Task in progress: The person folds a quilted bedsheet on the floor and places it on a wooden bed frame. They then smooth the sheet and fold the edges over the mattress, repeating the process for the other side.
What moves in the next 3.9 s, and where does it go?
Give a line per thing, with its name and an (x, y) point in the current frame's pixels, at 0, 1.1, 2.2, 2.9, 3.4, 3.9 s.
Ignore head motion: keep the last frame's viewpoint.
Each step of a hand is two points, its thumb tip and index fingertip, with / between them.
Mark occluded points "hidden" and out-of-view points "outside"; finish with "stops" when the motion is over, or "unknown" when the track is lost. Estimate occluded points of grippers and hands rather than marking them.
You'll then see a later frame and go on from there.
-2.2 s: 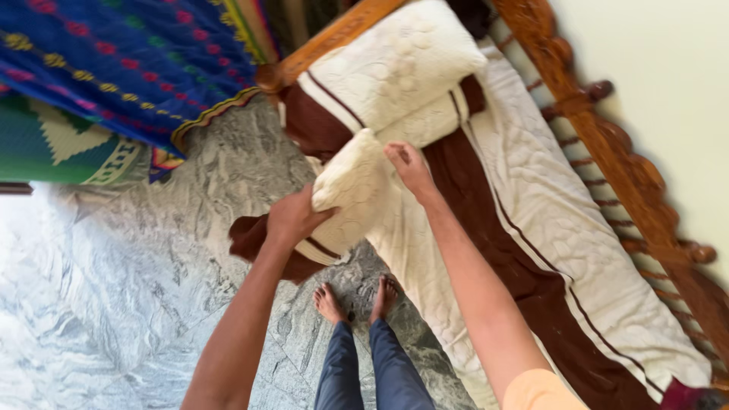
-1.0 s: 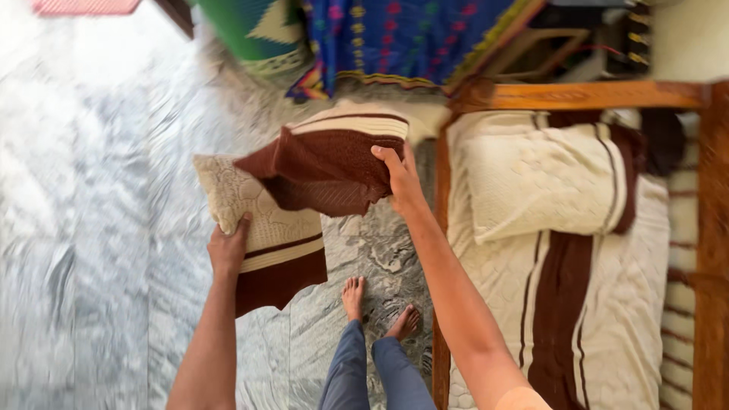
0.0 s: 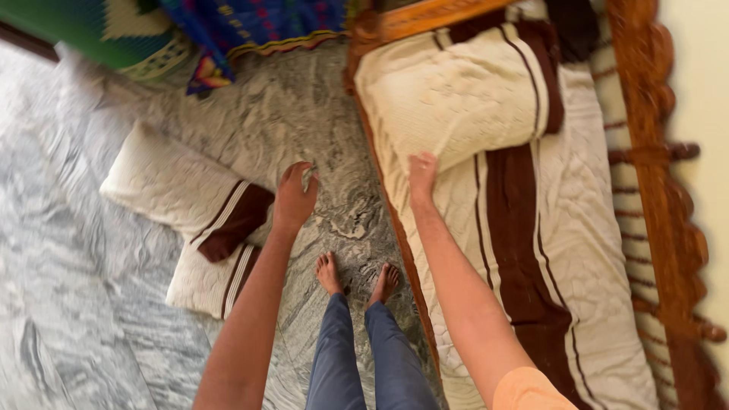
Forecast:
cream pillow with brown border: (467, 96) (477, 98) (150, 245) (205, 221) stops
left hand: (313, 176)/(308, 165) (376, 177)/(367, 168) (169, 322)/(154, 326) (329, 192)/(331, 181) (423, 205)/(426, 198) (488, 220)/(492, 216)
right hand: (412, 158)/(420, 152) (459, 143)/(456, 142) (245, 231)/(242, 219) (395, 192)/(395, 184) (476, 225)/(475, 218) (519, 270)/(518, 265)

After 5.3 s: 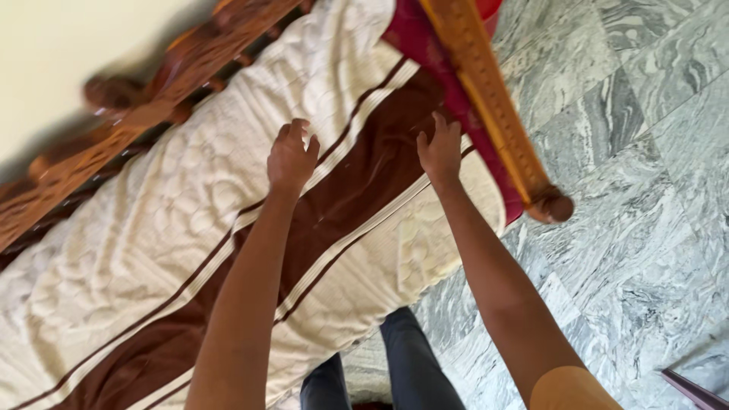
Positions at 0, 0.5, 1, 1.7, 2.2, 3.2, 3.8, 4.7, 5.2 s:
cream quilted bedsheet with brown stripe: (233, 268) (247, 231) (248, 219) (262, 204) (268, 190) (270, 189) (274, 185) (273, 181) (257, 183)
left hand: (314, 138)/(306, 125) (373, 65)/(390, 29) (395, 63)/(402, 37) (446, 162)/(469, 146) (444, 172)/(460, 159) (441, 174)/(448, 152) (438, 171)/(438, 141) (419, 165)/(426, 142) (395, 150)/(397, 135)
right hand: (420, 134)/(437, 109) (437, 109)/(446, 95) (431, 133)/(441, 102) (466, 190)/(472, 189) (459, 182)/(462, 180) (456, 189)/(470, 180) (440, 182)/(460, 173) (420, 175)/(443, 164) (437, 156)/(452, 143)

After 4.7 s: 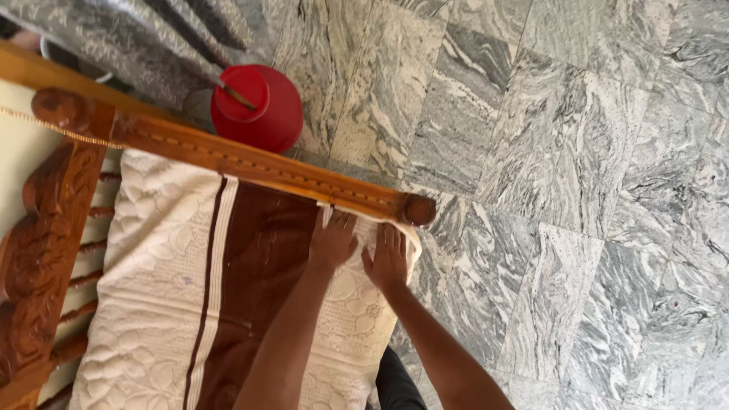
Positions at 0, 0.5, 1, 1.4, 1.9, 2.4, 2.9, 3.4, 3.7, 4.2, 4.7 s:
cream quilted bedsheet with brown stripe: (239, 313) (218, 329) (236, 341) (236, 341) (234, 291) (239, 285) (241, 295) (234, 288) (235, 291) (230, 286) (234, 294)
left hand: (355, 240)/(352, 212) (313, 246)/(310, 229) (302, 281)/(294, 266) (364, 217)/(356, 206) (377, 152)/(369, 140) (384, 148)/(381, 124) (393, 154)/(384, 140) (427, 183)/(423, 171) (438, 196)/(437, 183) (435, 186)/(438, 172) (447, 195)/(444, 175)
right hand: (365, 246)/(383, 223) (371, 219)/(380, 198) (381, 248)/(385, 223) (390, 221)/(394, 190) (376, 177)/(382, 141) (383, 192)/(391, 152) (386, 196)/(402, 151) (441, 192)/(438, 173) (446, 195)/(440, 174) (443, 193)/(448, 165) (442, 183)/(447, 163)

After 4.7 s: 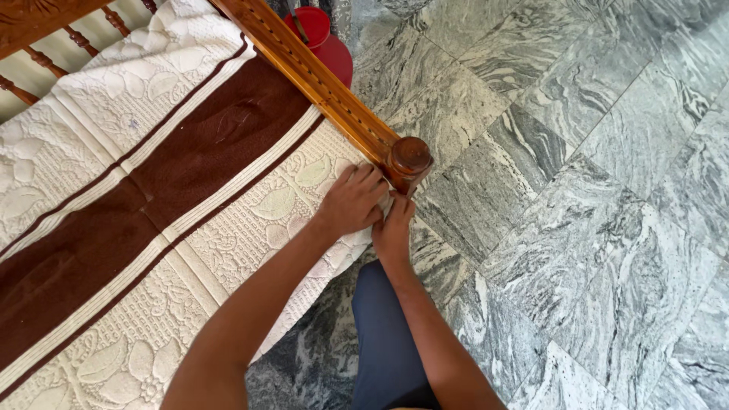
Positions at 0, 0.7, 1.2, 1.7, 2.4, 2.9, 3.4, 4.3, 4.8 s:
cream quilted bedsheet with brown stripe: (125, 228) (125, 225) (129, 223) (126, 224) (105, 267) (99, 259) (112, 260) (113, 266) (112, 256)
left hand: (378, 211)/(380, 188) (370, 202)/(378, 182) (371, 283)/(351, 263) (326, 259)/(331, 247) (330, 280)/(332, 270) (266, 305)/(273, 282) (266, 298)/(280, 272) stops
right hand: (383, 212)/(392, 190) (391, 198)/(392, 195) (393, 208)/(391, 201) (382, 222)/(378, 216) (389, 216)/(367, 210) (399, 198)/(389, 194) (396, 196)/(399, 201) (402, 197)/(393, 193) (395, 177)/(376, 169)

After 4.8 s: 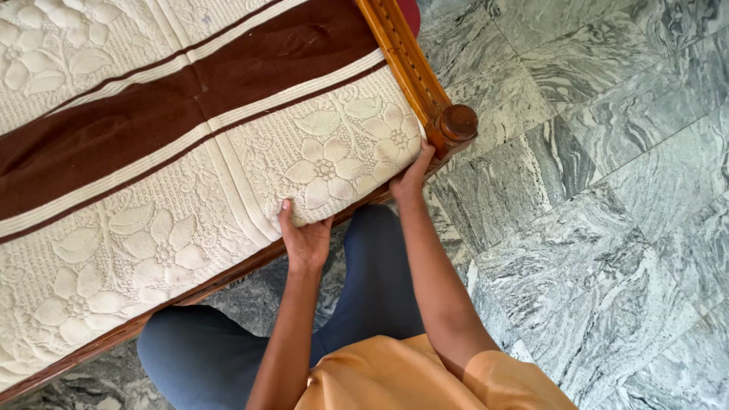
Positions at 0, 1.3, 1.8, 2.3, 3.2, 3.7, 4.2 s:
cream quilted bedsheet with brown stripe: (137, 125) (102, 151) (56, 167) (103, 150) (58, 182) (39, 218) (2, 246)
left hand: (286, 202)/(295, 187) (237, 256)/(254, 237) (150, 280)/(185, 240) (112, 313)/(133, 276) (10, 379)/(39, 320) outside/(7, 355) outside
right hand: (425, 140)/(408, 130) (389, 145)/(369, 140) (363, 176)/(333, 163) (411, 173)/(399, 166) (369, 197)/(344, 192) (300, 212)/(268, 208) (231, 209)/(197, 213)

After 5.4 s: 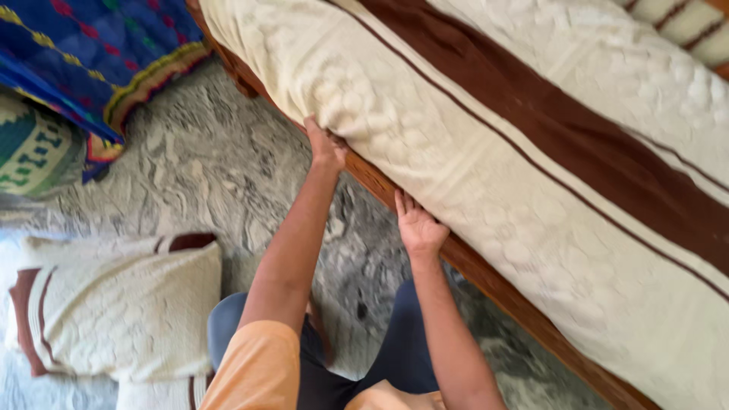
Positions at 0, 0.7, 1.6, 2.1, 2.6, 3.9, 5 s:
cream quilted bedsheet with brown stripe: (547, 131) (472, 90) (461, 74) (439, 55) (440, 60) (405, 17) (411, 16)
left hand: (313, 114)/(334, 123) (259, 112)/(285, 123) (210, 31)/(240, 22) (195, 23)/(214, 27) (193, 46)/(220, 57) (202, 20)/(219, 24) (211, 9)/(230, 8)
right hand: (450, 201)/(427, 179) (406, 144)/(386, 123) (399, 137)/(378, 117) (395, 146)/(374, 127) (394, 140)/(371, 121) (286, 62)/(276, 57) outside/(235, 2)

